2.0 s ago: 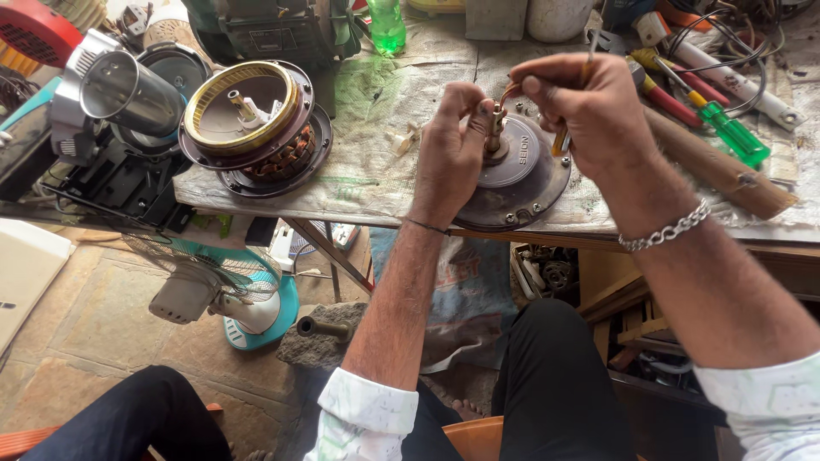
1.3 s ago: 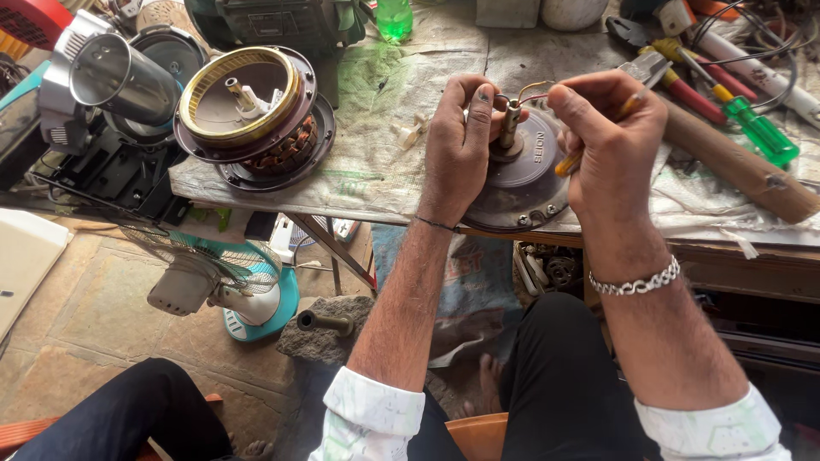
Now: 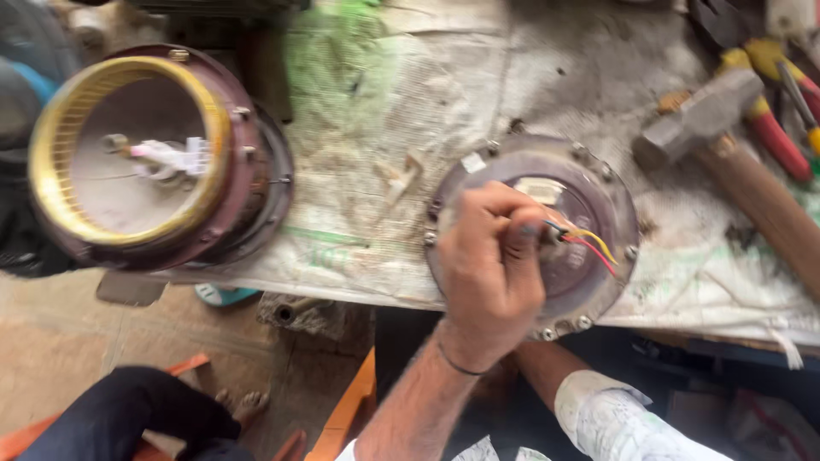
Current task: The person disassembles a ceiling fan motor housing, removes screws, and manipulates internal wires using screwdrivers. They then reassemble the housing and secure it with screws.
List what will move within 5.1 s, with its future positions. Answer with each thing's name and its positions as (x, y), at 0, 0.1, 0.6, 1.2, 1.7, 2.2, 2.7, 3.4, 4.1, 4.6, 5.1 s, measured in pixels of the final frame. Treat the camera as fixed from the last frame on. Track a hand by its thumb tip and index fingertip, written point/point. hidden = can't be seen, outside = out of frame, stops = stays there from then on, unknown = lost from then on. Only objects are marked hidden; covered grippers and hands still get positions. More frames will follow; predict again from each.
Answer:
small orange-handled screwdriver: hidden hidden (487, 340) (576, 333) outside (767, 297) (801, 351) outside outside (784, 101) (740, 216)
bunch of red, yellow and dark motor wires: (586, 239) (607, 250) (623, 233) (648, 207) (677, 207) (647, 213) (674, 216) (638, 170) (657, 184) stops
left hand: (546, 209)/(533, 220) (543, 217)/(534, 220) (568, 140)/(543, 154) (642, 248)/(602, 211) (697, 205)/(671, 207) (629, 127)/(657, 99) (678, 186)/(667, 112) (537, 231)/(551, 253) (479, 237)/(508, 251) (383, 166)/(354, 138) (406, 138)/(399, 136)
right hand: (473, 342)/(479, 329) (469, 338)/(475, 324) (505, 365)/(503, 325) (706, 250)/(728, 239) (717, 228)/(717, 233) (749, 245)/(690, 270) (755, 272)/(732, 273) (715, 156)/(713, 143) outside (720, 123)/(766, 87) (767, 119)/(791, 109)

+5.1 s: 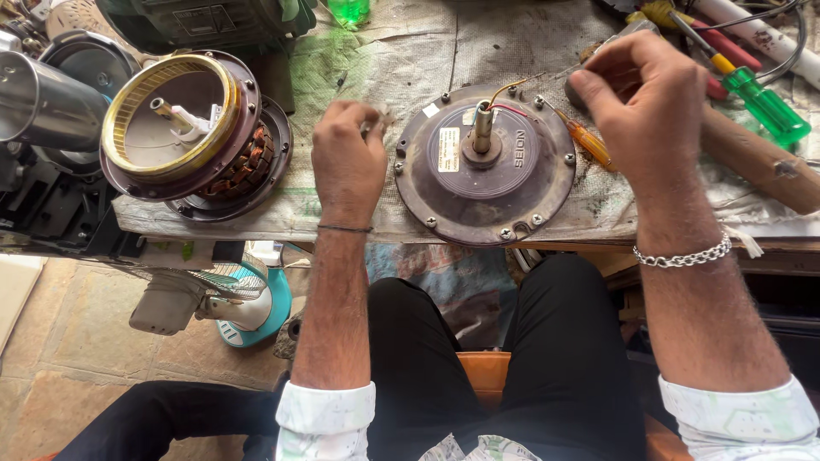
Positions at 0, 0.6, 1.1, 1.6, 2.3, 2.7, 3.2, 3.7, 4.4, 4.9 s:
small orange-handled screwdriver: (583, 137) (583, 137) (603, 104) (580, 155) (555, 174) (538, 178) (542, 183) (538, 199) (537, 202) (548, 199)
bunch of red, yellow and dark motor wires: (507, 96) (507, 96) (525, 105) (503, 93) (487, 95) (484, 98) (487, 105) (487, 115) hidden hidden
left hand: (386, 123)/(382, 121) (403, 109)/(398, 106) (505, 117)/(526, 93) (500, 119)/(512, 99) (508, 118)/(508, 104) (507, 117)/(509, 100) (504, 118)/(507, 98) (508, 127)/(504, 114) (493, 121)/(485, 139) (492, 125)/(507, 131)
right hand: (584, 74)/(592, 66) (591, 98)/(583, 84) (613, 113)/(611, 84) (555, 164)/(559, 136) (535, 181)/(539, 154) (523, 181)/(521, 150) (521, 178)/(520, 145) (520, 186)/(516, 157) (525, 193)/(527, 172) (532, 185)/(525, 160)

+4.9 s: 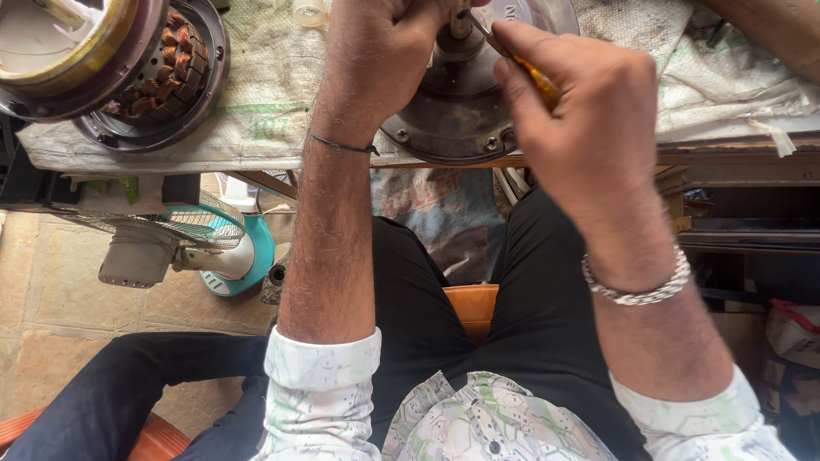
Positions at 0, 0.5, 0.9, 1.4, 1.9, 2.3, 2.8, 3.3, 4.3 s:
small orange-handled screwdriver: (525, 69) (537, 58) (524, 46) (511, 42) (506, 49) (506, 54) (522, 53) (501, 43) (523, 71)
right hand: (505, 61)/(493, 22) (517, 56)/(513, 36) (520, 43)/(506, 35) (509, 47)/(514, 20) (506, 64)/(508, 35) (516, 65)/(506, 39) (519, 72)/(517, 39) (516, 70)/(514, 42) (513, 79)/(514, 53)

